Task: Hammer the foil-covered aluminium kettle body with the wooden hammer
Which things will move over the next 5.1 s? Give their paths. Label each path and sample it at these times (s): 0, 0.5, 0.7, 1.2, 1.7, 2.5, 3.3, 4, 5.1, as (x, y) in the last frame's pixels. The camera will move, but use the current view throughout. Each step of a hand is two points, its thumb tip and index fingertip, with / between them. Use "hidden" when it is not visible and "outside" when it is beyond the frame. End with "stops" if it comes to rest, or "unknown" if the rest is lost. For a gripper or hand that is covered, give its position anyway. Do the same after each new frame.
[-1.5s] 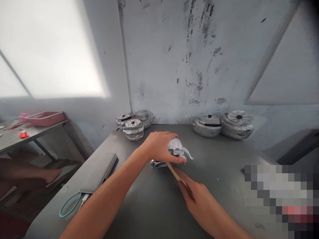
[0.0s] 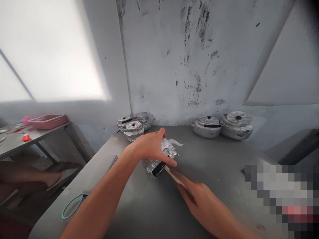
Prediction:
foil-covered aluminium kettle: (159, 157) (144, 166) (144, 165) (144, 165) (145, 165) (150, 162) stops
wooden-handled hammer: (181, 184) (178, 185) (179, 181) (181, 176) (187, 176) (190, 176) (191, 178) (190, 177) (190, 176)
left hand: (176, 166)/(168, 138) (166, 152)/(157, 144) (162, 150)/(158, 146) (160, 149)/(159, 152) (160, 149)/(160, 152) (171, 147)/(164, 137) (173, 148)/(163, 145) (170, 147)/(161, 145) (170, 146)/(161, 145)
right hand: (181, 186)/(170, 173) (179, 187)/(183, 193) (182, 184)/(186, 186) (177, 177)/(180, 178) (180, 176)/(189, 180) (181, 173)/(191, 182) (182, 172)/(193, 186) (180, 173)/(191, 186) (181, 172)/(193, 183)

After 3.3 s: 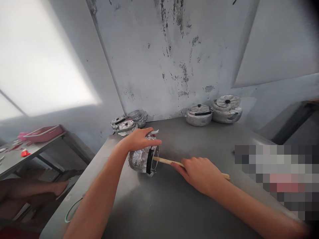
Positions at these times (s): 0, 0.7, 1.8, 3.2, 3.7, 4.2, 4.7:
foil-covered aluminium kettle: (143, 157) (143, 156) (142, 156) (151, 146) (156, 148) stops
wooden-handled hammer: (184, 167) (183, 166) (183, 165) (180, 172) (181, 176) (185, 186) (186, 190)
left hand: (161, 141)/(154, 139) (159, 140)/(153, 140) (159, 139)/(153, 140) (169, 143)/(158, 130) (173, 151)/(168, 133) (172, 157)/(169, 133) (170, 162)/(166, 135)
right hand: (175, 163)/(187, 173) (173, 163)/(185, 174) (174, 162)/(186, 171) (175, 168)/(182, 180) (173, 168)/(177, 181) (169, 167)/(170, 178) (171, 170)/(173, 183)

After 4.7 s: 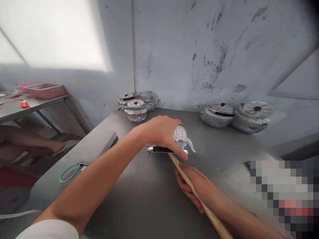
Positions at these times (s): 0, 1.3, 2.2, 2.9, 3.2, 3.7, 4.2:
foil-covered aluminium kettle: (167, 137) (167, 138) (166, 138) (166, 138) (166, 138) (166, 137) (152, 123)
wooden-handled hammer: (192, 187) (189, 190) (194, 189) (192, 190) (190, 186) (193, 186) (189, 171)
left hand: (184, 156)/(182, 126) (186, 156)/(182, 124) (189, 158)/(181, 124) (188, 155)/(180, 124) (189, 156)/(181, 125) (187, 151)/(180, 124) (159, 105)/(154, 109)
right hand: (178, 163)/(177, 176) (176, 166)/(177, 181) (179, 163)/(179, 179) (179, 163)/(176, 178) (179, 164)/(176, 177) (181, 164)/(177, 178) (178, 167)/(192, 180)

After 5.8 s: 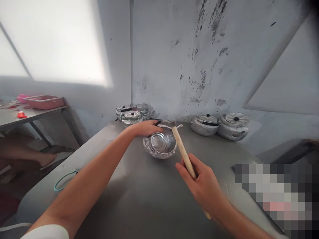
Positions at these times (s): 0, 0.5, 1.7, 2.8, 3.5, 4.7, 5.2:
foil-covered aluminium kettle: (159, 143) (152, 137) (157, 143) stops
wooden-handled hammer: (188, 163) (181, 169) (180, 182) (175, 181) stops
right hand: (177, 164)/(188, 175) (174, 166)/(184, 178) (169, 166)/(165, 165) (168, 170)/(162, 161) (167, 169)/(162, 160) stops

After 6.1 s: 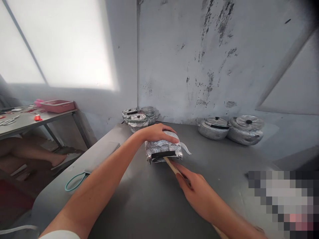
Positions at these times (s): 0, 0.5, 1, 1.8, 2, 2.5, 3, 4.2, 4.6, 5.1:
foil-covered aluminium kettle: (163, 147) (161, 145) (168, 151) (164, 145) stops
left hand: (179, 142)/(178, 136) (178, 137)/(175, 130) (183, 166)/(188, 142) (175, 156)/(177, 133) (176, 155)/(177, 132) (179, 153)/(175, 131) stops
right hand: (177, 173)/(169, 162) (177, 173)/(170, 162) (178, 173)/(171, 172) (178, 173)/(168, 164) (178, 173)/(169, 164) (178, 172)/(172, 162) (177, 172)/(171, 161) (178, 173)/(173, 162) stops

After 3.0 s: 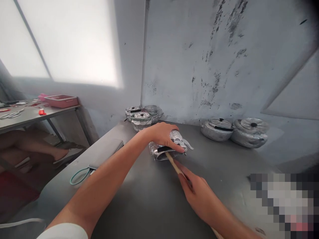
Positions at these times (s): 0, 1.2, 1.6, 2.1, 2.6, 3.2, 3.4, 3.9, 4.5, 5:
left hand: (184, 154)/(179, 132) (185, 154)/(180, 132) (185, 154)/(180, 132) (185, 155)/(180, 133) (185, 153)/(179, 132) (186, 154)/(179, 132) (185, 154)/(180, 133) (186, 154)/(180, 133) (185, 152)/(179, 132) (181, 148)/(177, 131)

